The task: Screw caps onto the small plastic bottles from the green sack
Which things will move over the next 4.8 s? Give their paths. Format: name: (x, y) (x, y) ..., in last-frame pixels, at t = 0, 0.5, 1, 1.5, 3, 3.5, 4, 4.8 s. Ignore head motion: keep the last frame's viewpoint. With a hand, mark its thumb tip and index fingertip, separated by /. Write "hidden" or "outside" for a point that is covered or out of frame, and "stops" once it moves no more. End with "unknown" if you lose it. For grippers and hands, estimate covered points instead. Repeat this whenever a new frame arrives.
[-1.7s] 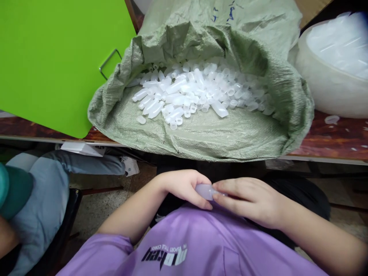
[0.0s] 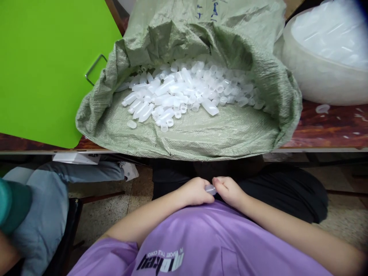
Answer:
bunch of small plastic bottles: hidden hidden hidden hidden hidden (148, 123) (199, 137) (202, 137)
translucent bottle cap: hidden hidden hidden (199, 118) (212, 140) (210, 143) (206, 145) (211, 144)
left hand: (210, 201)/(208, 197) (222, 177)/(221, 162) (167, 146)/(174, 142) (143, 114)/(130, 92) (131, 109)/(130, 101) (147, 129)/(145, 114) (199, 148)/(199, 138) (200, 150)/(202, 139)
right hand: (211, 178)/(219, 192) (227, 164)/(224, 168) (206, 113)/(200, 111) (197, 121)/(198, 116) (210, 146)/(208, 137) (209, 150)/(206, 138) (219, 156)/(202, 153) (208, 150)/(207, 145)

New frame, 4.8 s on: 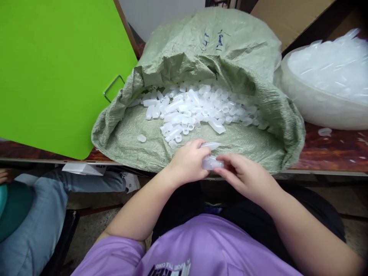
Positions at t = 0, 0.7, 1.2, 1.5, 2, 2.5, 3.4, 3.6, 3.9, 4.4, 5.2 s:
bunch of small plastic bottles: (209, 156) (207, 154) (210, 151) (210, 150) (205, 169) (210, 171) (216, 174) (219, 176) (217, 171) (212, 176) (206, 172)
translucent bottle cap: (219, 163) (213, 161) (241, 187) hidden hidden hidden hidden hidden hidden hidden hidden
translucent bottle cap: hidden hidden hidden hidden (246, 123) (238, 196) (241, 183) (248, 189) (242, 179) (235, 192) hidden
left hand: (208, 169)/(209, 157) (208, 167)/(209, 155) (216, 165)/(208, 151) (217, 162)/(210, 154) (212, 162)/(213, 154) (220, 163)/(209, 145) (226, 164)/(221, 166) (229, 167)/(221, 165) (224, 164)/(214, 161) (219, 169)/(210, 164) (228, 179)/(213, 165)
right hand: (217, 170)/(215, 164) (214, 164)/(212, 161) (249, 181)/(241, 167) (251, 127)/(244, 124) (243, 128)/(246, 123) (229, 203)/(236, 192) (241, 190)/(240, 185) (244, 180)/(239, 188) (243, 183)/(234, 178) (226, 196)/(230, 195) (236, 122)/(233, 119)

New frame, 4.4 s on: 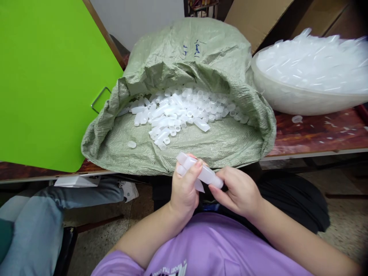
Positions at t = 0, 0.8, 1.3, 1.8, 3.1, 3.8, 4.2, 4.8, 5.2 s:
bunch of small plastic bottles: (195, 170) (192, 168) (187, 166) (193, 170) (188, 176) (205, 184) (210, 201) (213, 211) (218, 198)
translucent bottle cap: hidden hidden (214, 157) (213, 175) (209, 181) hidden hidden hidden hidden
translucent bottle cap: hidden hidden (212, 120) (212, 120) (212, 120) (216, 122) (220, 200) (219, 212) (224, 197)
left hand: (200, 163)/(194, 160) (211, 172)/(198, 161) (192, 156)/(184, 148) (199, 161)/(194, 158) (195, 172)/(189, 168) (212, 192)/(212, 183) (214, 219)/(221, 197) (211, 229)/(218, 219) (217, 216)/(225, 192)
right hand: (211, 187)/(215, 186) (219, 119)/(217, 116) (214, 159)/(207, 145) (220, 185)/(210, 181) (205, 183)/(209, 189) (214, 128)/(214, 122) (225, 209)/(212, 205) (229, 214)/(217, 216) (222, 197)/(222, 196)

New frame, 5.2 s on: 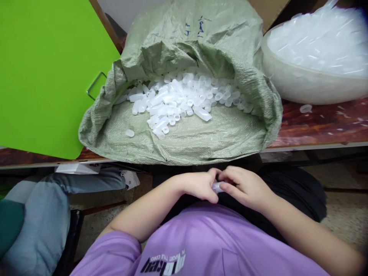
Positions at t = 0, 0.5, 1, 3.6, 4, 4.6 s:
bunch of small plastic bottles: (216, 187) (216, 193) (210, 197) hidden hidden hidden
left hand: (214, 204)/(222, 182) (214, 208)/(218, 177) (211, 211)/(215, 199) (194, 184)/(194, 177) (192, 192)/(193, 180) (117, 139)/(116, 133)
right hand: (219, 187)/(219, 185) (217, 190)/(215, 195) (208, 188)/(209, 203) (208, 182)/(208, 177) (208, 184)/(208, 180) (162, 136)/(163, 131)

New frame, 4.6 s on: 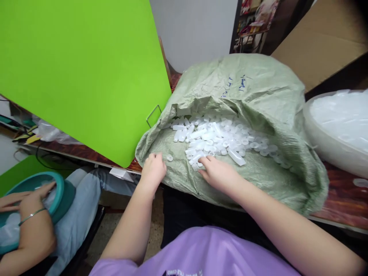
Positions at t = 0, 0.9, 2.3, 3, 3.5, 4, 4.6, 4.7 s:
bunch of small plastic bottles: hidden hidden (176, 128) (184, 126) (182, 132) (183, 125) (228, 161) (230, 162)
translucent bottle cap: hidden hidden (237, 187) (236, 185) (246, 180) hidden hidden hidden
left hand: (163, 161)/(162, 154) (178, 137)/(176, 133) (179, 135)/(175, 128) (187, 132)/(185, 122) (184, 138)/(184, 127) (184, 131)/(182, 127) (225, 163)/(225, 151) (225, 164)/(226, 153)
right hand: (201, 170)/(201, 165) (203, 170)/(203, 166) (237, 192)/(234, 185) (237, 190)/(235, 182) (242, 183)/(241, 176) (257, 167)/(254, 168) (231, 166)/(230, 169) (233, 167)/(234, 173)

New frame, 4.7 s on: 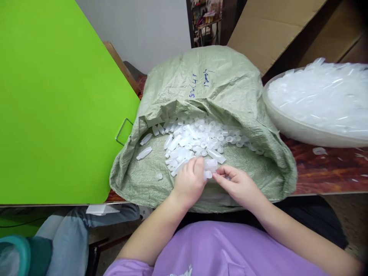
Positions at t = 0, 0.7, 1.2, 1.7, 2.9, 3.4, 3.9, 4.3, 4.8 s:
bunch of small plastic bottles: (209, 168) (203, 166) (217, 184) (211, 194) (196, 212) (188, 225) (189, 223) (192, 217) (198, 214)
translucent bottle cap: hidden hidden (234, 174) (221, 192) hidden hidden hidden hidden hidden
translucent bottle cap: hidden hidden hidden hidden hidden hidden (207, 172) (201, 216) (221, 217)
left hand: (206, 171)/(204, 159) (221, 177)/(209, 164) (217, 196)/(223, 174) (206, 209)/(222, 196) (196, 225)/(205, 215) (186, 242)/(197, 227) (198, 245)/(191, 234) (203, 245)/(200, 215) (206, 225)/(212, 220)
right hand: (213, 174)/(215, 179) (296, 164)/(292, 161) (230, 181)/(225, 168) (222, 190)/(226, 196) (200, 197)/(214, 208) (192, 167)/(194, 160) (205, 176)/(201, 168) (200, 223)/(194, 212) (225, 224)/(216, 219)

